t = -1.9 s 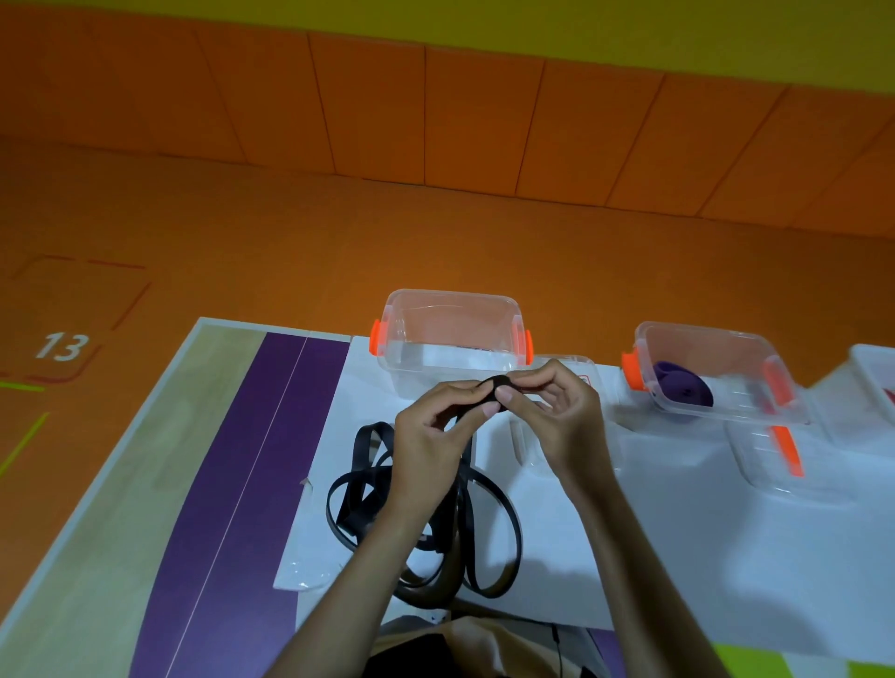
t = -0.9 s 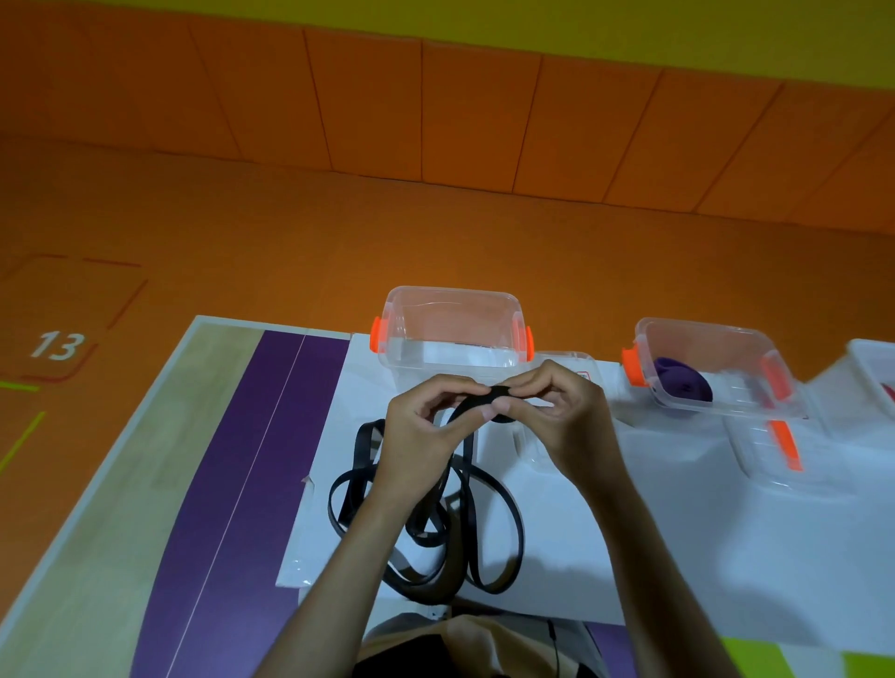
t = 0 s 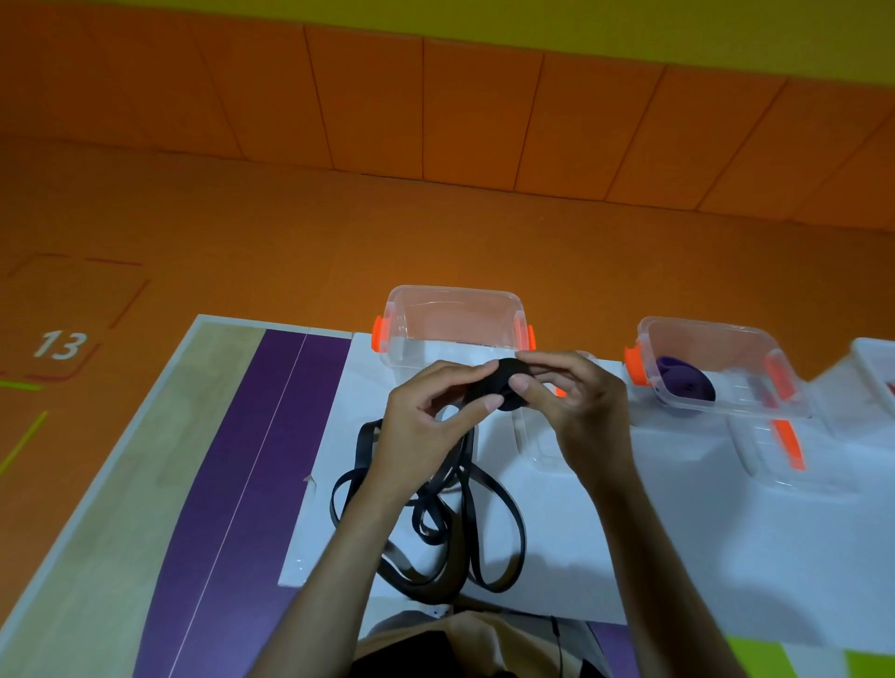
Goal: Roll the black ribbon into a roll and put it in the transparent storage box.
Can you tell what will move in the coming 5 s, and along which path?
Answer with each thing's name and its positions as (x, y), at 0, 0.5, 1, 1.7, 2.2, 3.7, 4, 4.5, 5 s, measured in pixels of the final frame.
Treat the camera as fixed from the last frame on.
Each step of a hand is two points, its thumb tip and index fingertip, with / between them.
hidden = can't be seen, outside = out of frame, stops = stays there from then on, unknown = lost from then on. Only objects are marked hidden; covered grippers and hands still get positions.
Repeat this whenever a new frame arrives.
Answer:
left hand: (493, 397)/(489, 365) (489, 400)/(486, 376) (478, 392)/(488, 358) (490, 395)/(496, 356) (477, 385)/(479, 351) (487, 395)/(482, 363) (488, 390)/(488, 358) (495, 402)/(488, 372) (493, 397)/(494, 370)
right hand: (510, 376)/(517, 354) (502, 382)/(505, 368) (495, 385)/(508, 386) (507, 375)/(512, 358) (498, 369)/(521, 368) (500, 386)/(508, 367) (504, 383)/(530, 376) (504, 385)/(506, 362) (505, 387)/(538, 383)

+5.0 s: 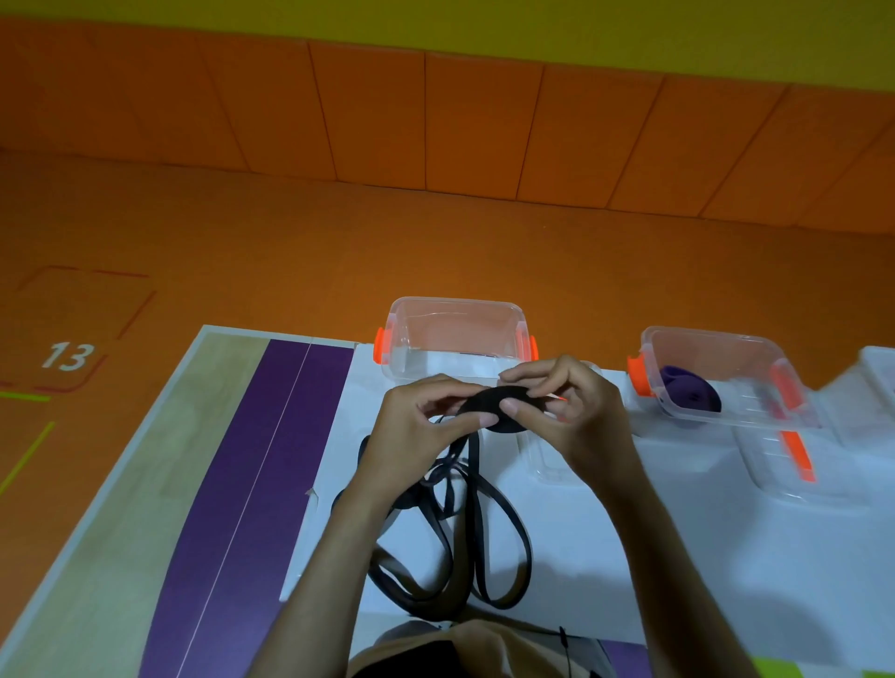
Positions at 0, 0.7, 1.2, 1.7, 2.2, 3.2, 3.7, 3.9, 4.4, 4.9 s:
narrow black ribbon: (501, 410) (499, 405) (510, 414) (498, 406) (502, 413) (510, 411) (493, 401) (489, 404) (492, 395) (492, 362)
left hand: (493, 413)/(493, 385) (494, 423)/(482, 396) (493, 423)/(486, 403) (484, 403)/(485, 382) (484, 413)/(479, 384) (491, 407)/(496, 368) (482, 396)/(480, 360) (475, 399)/(479, 369) (476, 387)/(480, 346) (470, 360)/(471, 314)
right hand: (504, 403)/(538, 399) (504, 395)/(538, 391) (498, 405)/(499, 387) (504, 395)/(521, 392) (507, 405)/(533, 394) (511, 390)/(545, 384) (498, 392)/(532, 387) (491, 397)/(500, 375) (495, 374)/(509, 363) (506, 343)/(525, 338)

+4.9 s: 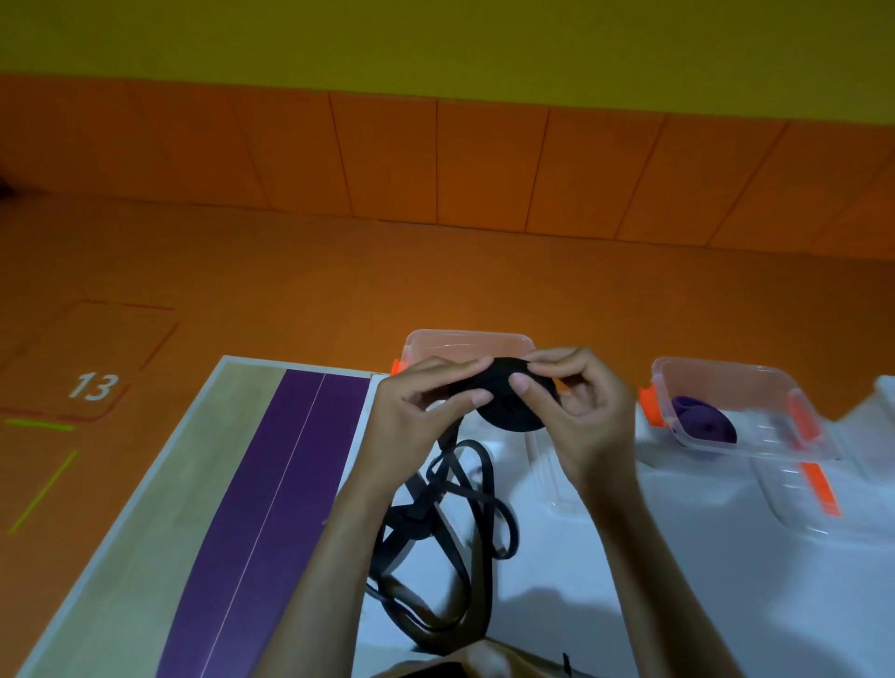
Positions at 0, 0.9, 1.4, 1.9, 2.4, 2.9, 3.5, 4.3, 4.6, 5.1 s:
narrow black ribbon: (506, 396) (539, 410) (616, 314) (695, 298) (701, 393) (744, 460) (676, 462) (514, 394) (489, 401) (493, 412)
left hand: (485, 393)/(487, 351) (520, 402)/(515, 379) (594, 297)/(589, 268) (649, 299)/(649, 247) (670, 382)/(658, 337) (718, 429)/(720, 398) (642, 450)/(650, 403) (491, 388)/(489, 359) (468, 396)/(469, 362) (468, 405)/(467, 375)
right hand: (519, 378)/(537, 374) (540, 392)/(549, 377) (623, 281)/(653, 263) (699, 262)/(740, 245) (711, 375)/(737, 366) (744, 430)/(794, 431) (669, 428)/(717, 431) (506, 383)/(526, 362) (486, 388)/(519, 380) (490, 399)/(514, 390)

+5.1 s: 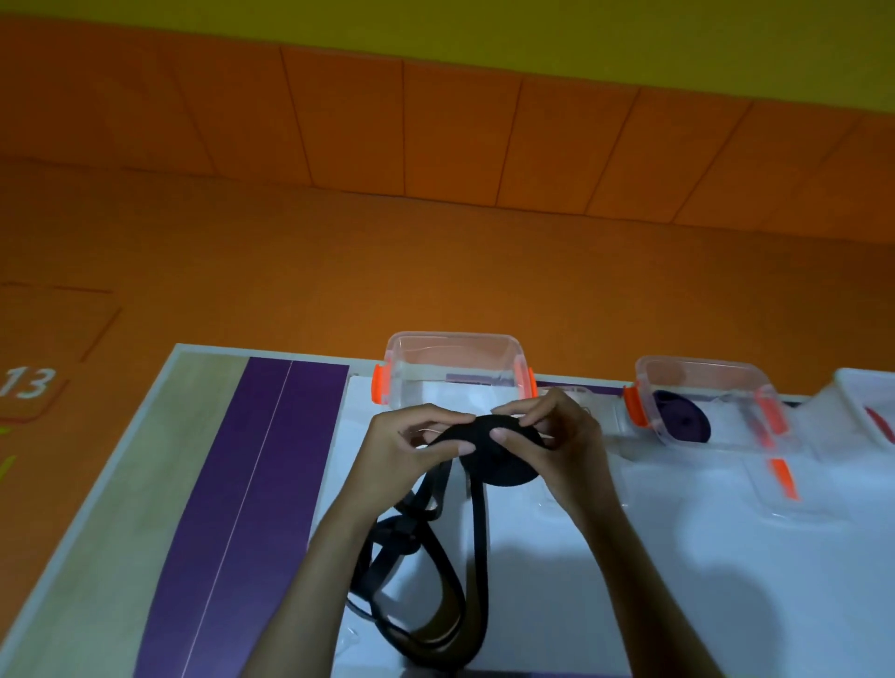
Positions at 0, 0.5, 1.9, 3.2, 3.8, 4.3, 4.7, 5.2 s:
narrow black ribbon: (498, 450) (533, 447) (574, 429) (566, 471) (568, 461) (546, 460) (544, 464) (552, 463)
left hand: (472, 443)/(470, 411) (512, 428)/(512, 401) (436, 469)/(448, 458) (535, 457)/(539, 428) (537, 451)/(539, 422) (522, 446)/(522, 422) (519, 451)/(516, 428) (523, 458)/(522, 424)
right hand: (493, 433)/(520, 426) (536, 423)/(558, 416) (590, 399)/(602, 388) (552, 449)/(558, 431) (565, 437)/(585, 422) (547, 431)/(561, 416) (536, 433)/(549, 414) (548, 432)/(562, 421)

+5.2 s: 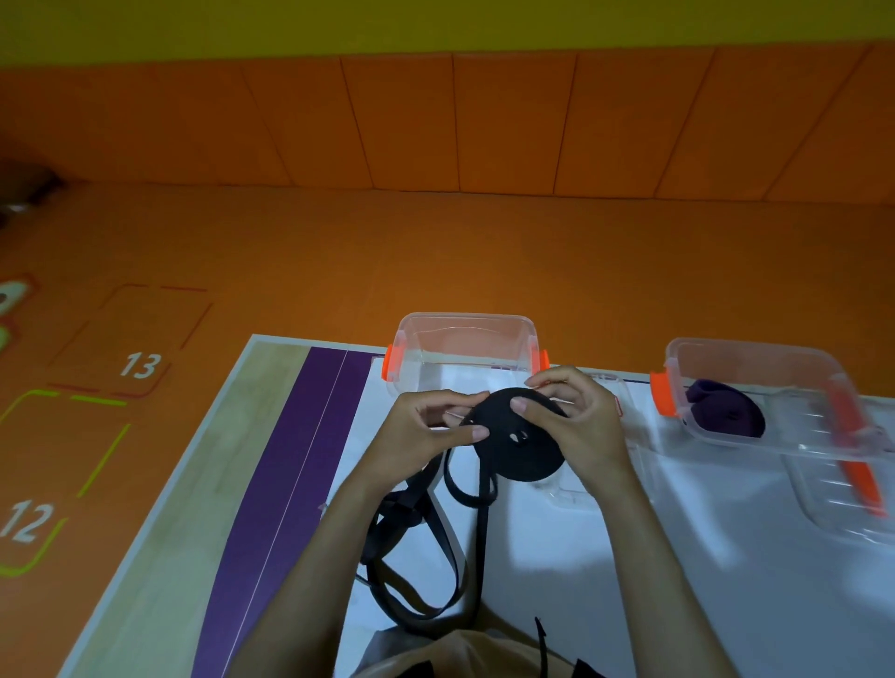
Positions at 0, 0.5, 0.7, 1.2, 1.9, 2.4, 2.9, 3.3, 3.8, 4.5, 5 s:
narrow black ribbon: (516, 435) (509, 443) (512, 443) (514, 438) (498, 425) (477, 378) (464, 367) (463, 382) stops
wide black ribbon: (420, 535) (420, 535) (420, 535) (420, 535) (420, 535) (420, 535) (420, 535) (420, 535) (420, 535) (420, 535) (438, 540)
left hand: (486, 428)/(488, 394) (480, 422)/(478, 401) (484, 421)/(484, 398) (482, 417)/(468, 399) (462, 414)/(452, 394) (448, 367)/(442, 355) (454, 355)/(450, 348) (456, 365)/(449, 362) (455, 362)/(449, 362) (445, 358)/(449, 356) (412, 492)/(423, 479)
right hand: (513, 402)/(529, 391) (503, 412)/(516, 389) (504, 407)/(528, 404) (520, 405)/(538, 399) (505, 401)/(517, 391) (492, 365)/(502, 361) (485, 363)/(496, 362) (484, 385)/(490, 380) (476, 384)/(490, 381) (497, 386)/(487, 382) (487, 483)/(484, 474)

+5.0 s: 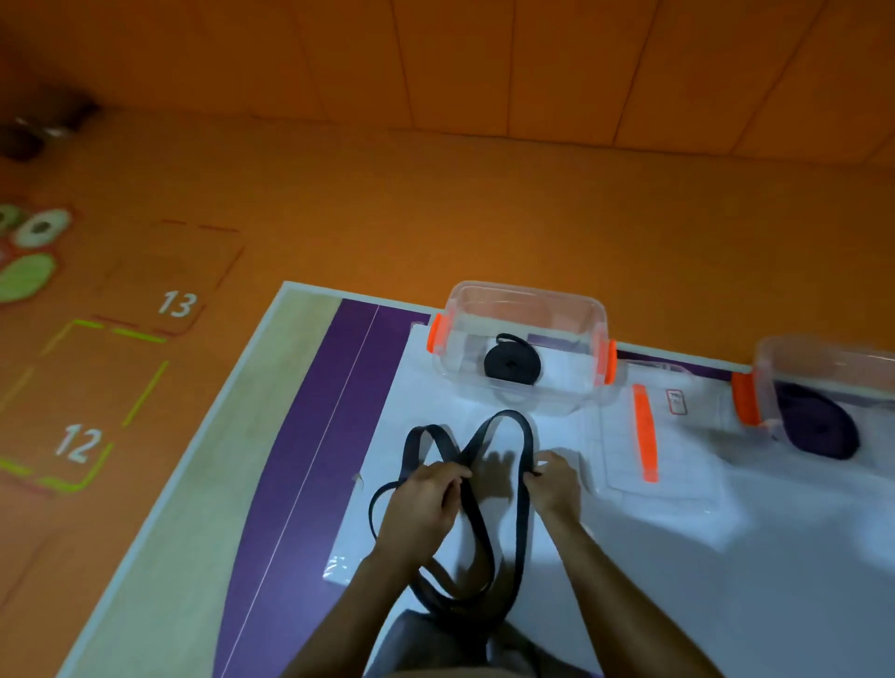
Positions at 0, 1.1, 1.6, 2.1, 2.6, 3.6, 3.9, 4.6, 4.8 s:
wide black ribbon: (468, 517) (482, 513) (517, 466) (536, 443) (540, 427) (540, 426) (544, 422) (559, 398) (559, 391)
left hand: (455, 485)/(468, 471) (550, 493)/(545, 464) (571, 463)/(573, 417) (594, 458)/(584, 437) (585, 448)/(587, 421) (593, 447)/(597, 423) (606, 443)/(612, 420) (623, 431)/(605, 386) (620, 425)/(601, 378)
right hand: (532, 475)/(529, 465) (562, 464)/(563, 461) (608, 437)/(616, 425) (618, 434)/(593, 423) (613, 430)/(594, 414) (600, 439)/(611, 421) (619, 444)/(642, 408) (641, 433)/(662, 397) (656, 422)/(663, 385)

